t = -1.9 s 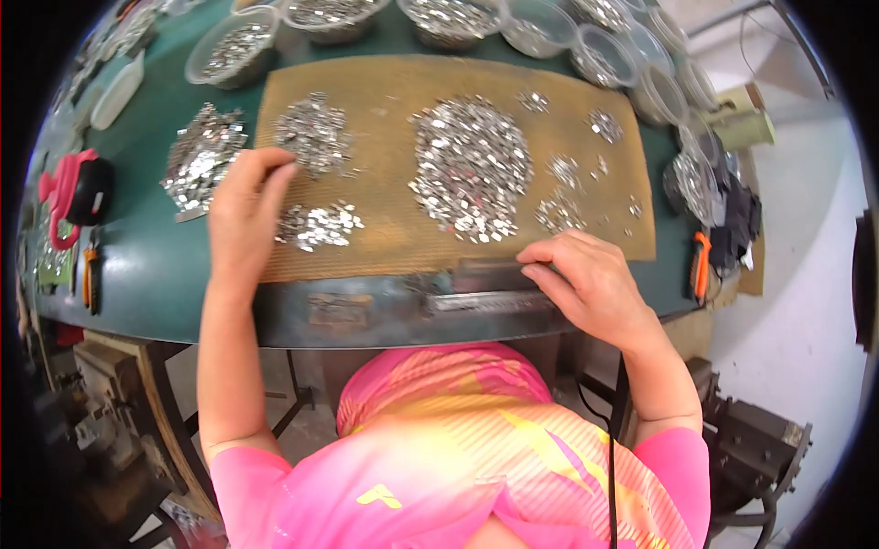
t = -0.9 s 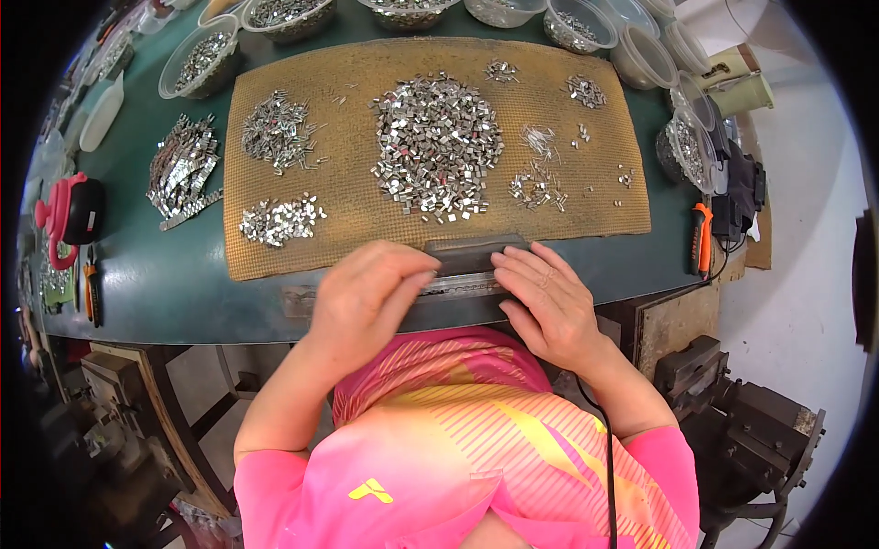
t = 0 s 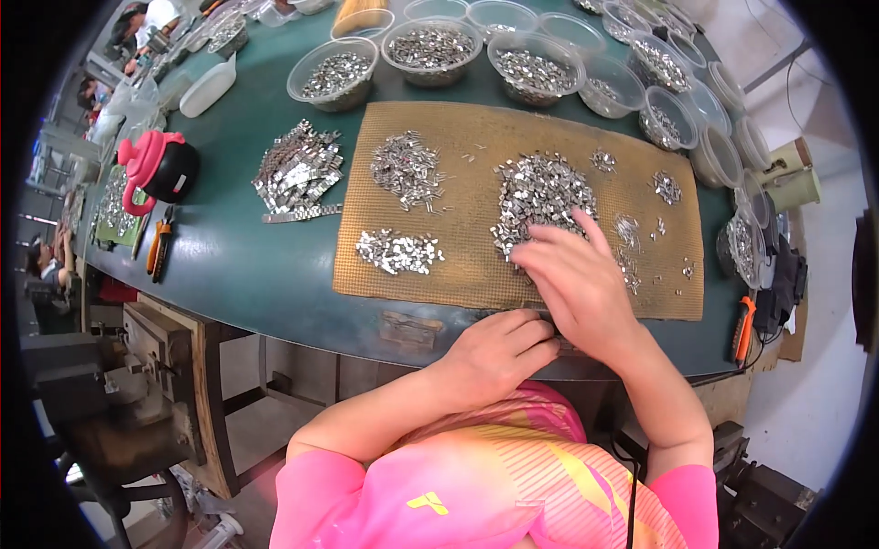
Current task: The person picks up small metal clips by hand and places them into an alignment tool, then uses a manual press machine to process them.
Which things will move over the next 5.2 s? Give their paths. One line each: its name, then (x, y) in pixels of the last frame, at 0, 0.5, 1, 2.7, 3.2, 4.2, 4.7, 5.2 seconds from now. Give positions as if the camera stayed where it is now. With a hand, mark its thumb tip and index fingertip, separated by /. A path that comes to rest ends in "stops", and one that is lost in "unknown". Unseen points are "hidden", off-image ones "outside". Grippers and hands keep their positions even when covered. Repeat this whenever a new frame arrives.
left hand: (537, 363)/(550, 341) (520, 346)/(533, 326) (428, 218)/(432, 207) (531, 324)/(552, 301) (414, 222)/(404, 207) (440, 257)/(437, 241) (542, 339)/(560, 320) (519, 329)/(533, 309)
right hand: (532, 272)/(518, 257) (447, 210)/(454, 200) (458, 210)/(460, 202) (558, 330)/(557, 318) (586, 324)/(586, 319) (566, 356)/(562, 336) (562, 346)/(564, 326) (557, 346)/(559, 337)

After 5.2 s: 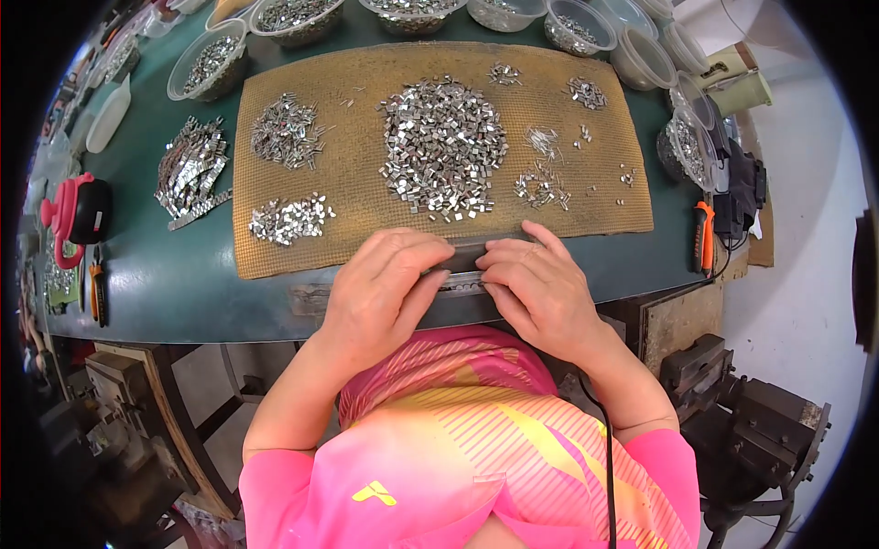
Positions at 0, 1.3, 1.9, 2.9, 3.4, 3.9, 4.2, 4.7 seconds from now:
long metal alignment tool: (461, 284) (486, 284) (627, 334) (692, 401) (694, 396) (696, 394) (697, 394) (703, 391)
left hand: (439, 276)/(446, 250) (417, 316)/(425, 278) (567, 301)/(594, 282) (637, 410)/(652, 395) (632, 409)/(651, 396) (638, 412)/(655, 397) (642, 400)/(659, 389) (663, 401)/(673, 387)
right hand: (491, 286)/(489, 276) (531, 318)/(534, 256) (589, 374)/(624, 344) (618, 391)/(682, 391) (613, 517)/(623, 527) outside outside outside

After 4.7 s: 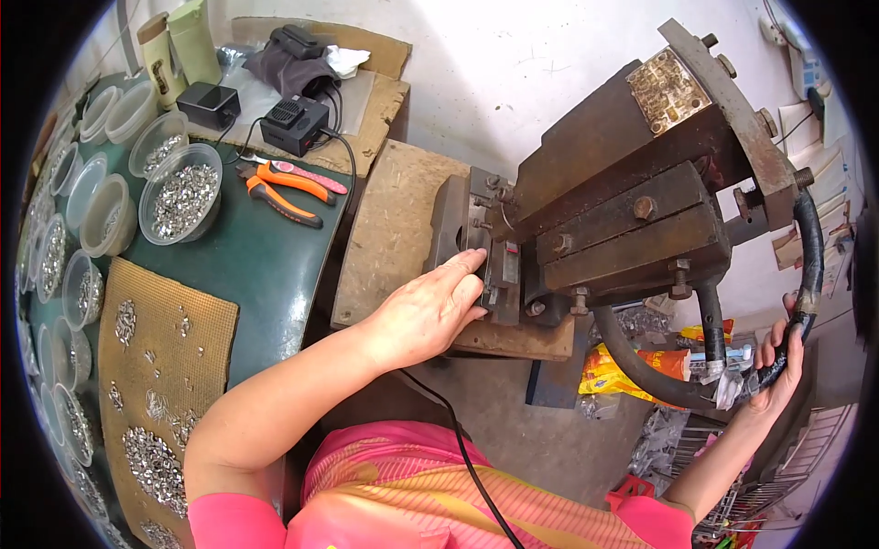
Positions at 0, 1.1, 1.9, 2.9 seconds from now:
left hand: (479, 313)/(467, 294) (486, 312)/(480, 245) stops
right hand: (795, 326)/(787, 298) (744, 357)/(745, 350) (727, 368)/(737, 360) (789, 310)/(786, 295)

